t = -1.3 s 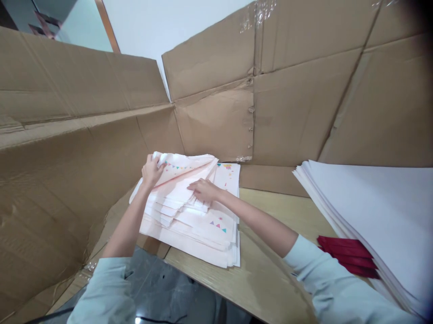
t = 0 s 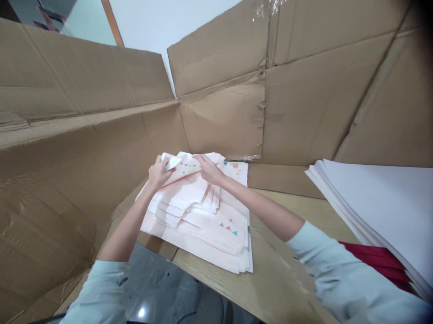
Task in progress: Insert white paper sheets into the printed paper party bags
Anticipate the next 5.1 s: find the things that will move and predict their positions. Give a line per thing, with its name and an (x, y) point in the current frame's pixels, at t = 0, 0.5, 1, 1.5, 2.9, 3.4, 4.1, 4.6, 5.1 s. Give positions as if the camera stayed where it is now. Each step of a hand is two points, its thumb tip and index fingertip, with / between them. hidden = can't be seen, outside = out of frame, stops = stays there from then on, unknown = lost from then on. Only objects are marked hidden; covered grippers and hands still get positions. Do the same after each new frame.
left hand: (175, 169)/(169, 165) (169, 159)/(162, 157) (171, 164)/(164, 161) (169, 159)/(165, 158) (180, 189)/(175, 185) (174, 171)/(175, 162) (169, 161)/(169, 154) (172, 169)/(175, 163) (170, 157)/(171, 149)
right hand: (204, 172)/(192, 165) (201, 167)/(196, 170) (199, 167)/(196, 169) (200, 194)/(206, 182) (193, 188)/(191, 189) (179, 213)/(168, 201) (169, 195)/(169, 196) (188, 177)/(184, 177) (178, 192)/(177, 189)

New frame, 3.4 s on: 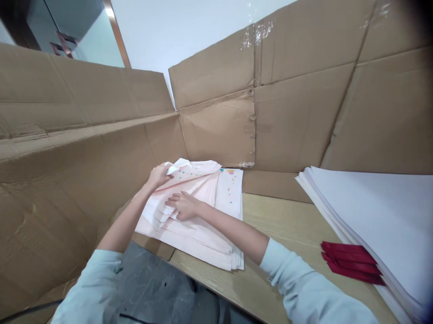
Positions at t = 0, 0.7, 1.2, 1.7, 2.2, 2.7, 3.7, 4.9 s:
bunch of printed party bags: (183, 176) (181, 172) (180, 177) (182, 171) (185, 174) (183, 170) (167, 170) (192, 193)
left hand: (172, 177)/(173, 169) (168, 168)/(168, 161) (170, 174)/(173, 169) (169, 163)/(170, 156) (182, 166)/(183, 162) (164, 163)/(166, 156) (147, 156)/(146, 154) (178, 208)/(179, 189)
right hand: (177, 216)/(166, 204) (167, 199)/(167, 200) (185, 181)/(182, 182) (176, 195)/(175, 194) (189, 170)/(188, 171) (207, 204)/(202, 205) (204, 214)/(201, 214) (221, 206)/(212, 204)

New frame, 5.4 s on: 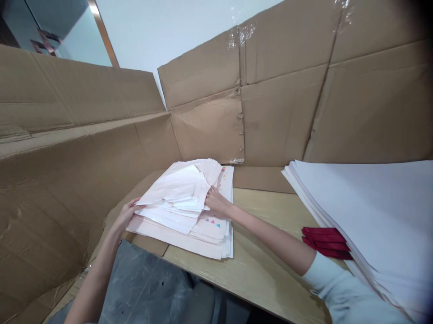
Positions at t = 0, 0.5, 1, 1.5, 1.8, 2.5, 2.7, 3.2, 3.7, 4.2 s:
printed paper party bag: (177, 187) (178, 184) (192, 181) (282, 155) (314, 193) (304, 194) (315, 208) (313, 255) (317, 240) (317, 240)
bunch of printed party bags: (173, 198) (178, 196) (178, 196) (178, 196) (178, 196) (178, 196) (178, 196) (176, 189) (182, 187) (180, 185)
left hand: (145, 205)/(144, 198) (190, 213)/(192, 189) (189, 194)/(186, 182) (196, 205)/(192, 190) (218, 204)/(219, 195) (208, 196)/(210, 191) (212, 197)/(207, 191) (196, 189)/(191, 183) (192, 183)/(191, 183) (193, 181)/(194, 181)
right hand: (204, 209)/(204, 204) (210, 199)/(197, 200) (204, 168)/(201, 171) (295, 101)/(281, 103) (347, 160)/(324, 155) (367, 242)/(337, 231) (416, 193)/(382, 184) (358, 201)/(343, 215) (208, 186)/(206, 186) (195, 182)/(195, 176)

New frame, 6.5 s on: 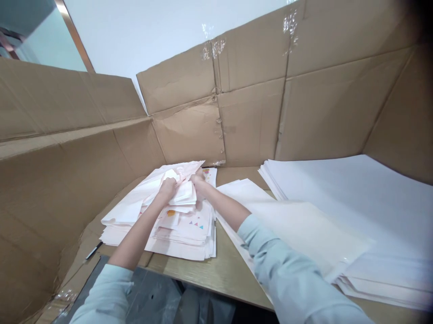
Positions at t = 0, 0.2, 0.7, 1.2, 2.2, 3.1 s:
printed paper party bag: (291, 232) (291, 232) (291, 232) (291, 232) (291, 232) (262, 224)
bunch of printed party bags: (166, 191) (175, 188) (229, 175) (180, 129) (156, 184) (198, 224)

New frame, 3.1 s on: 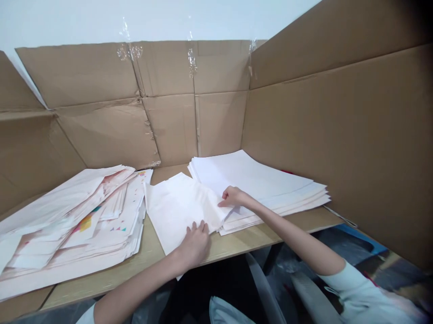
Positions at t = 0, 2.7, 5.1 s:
printed paper party bag: (184, 209) (129, 192) (132, 186)
white paper sheet: (247, 178) (247, 178) (252, 189)
left hand: (205, 240)/(208, 228) (180, 202)/(180, 202) (163, 182)/(164, 177)
right hand: (221, 204)/(224, 201) (235, 197)/(232, 189) (306, 184)/(293, 176)

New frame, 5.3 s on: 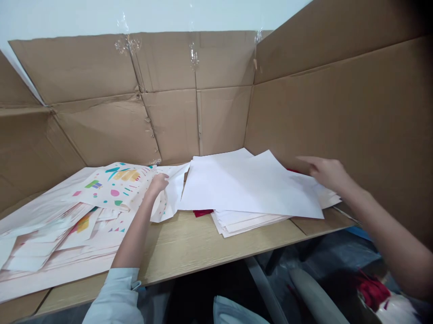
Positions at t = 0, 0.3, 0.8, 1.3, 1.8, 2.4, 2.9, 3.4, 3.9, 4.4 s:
white paper sheet: (253, 187) (250, 186) (264, 191) (276, 223) (277, 219) (245, 186) (241, 182) (243, 183) (243, 184) (243, 187)
left hand: (165, 182)/(168, 177) (166, 184)/(173, 174) (175, 188)/(176, 176) (172, 187)/(174, 175) (175, 187)/(180, 176) (179, 192)/(187, 179) (172, 211)/(172, 208) (167, 211)/(170, 212) (169, 212)/(170, 215) (171, 210)/(172, 212)

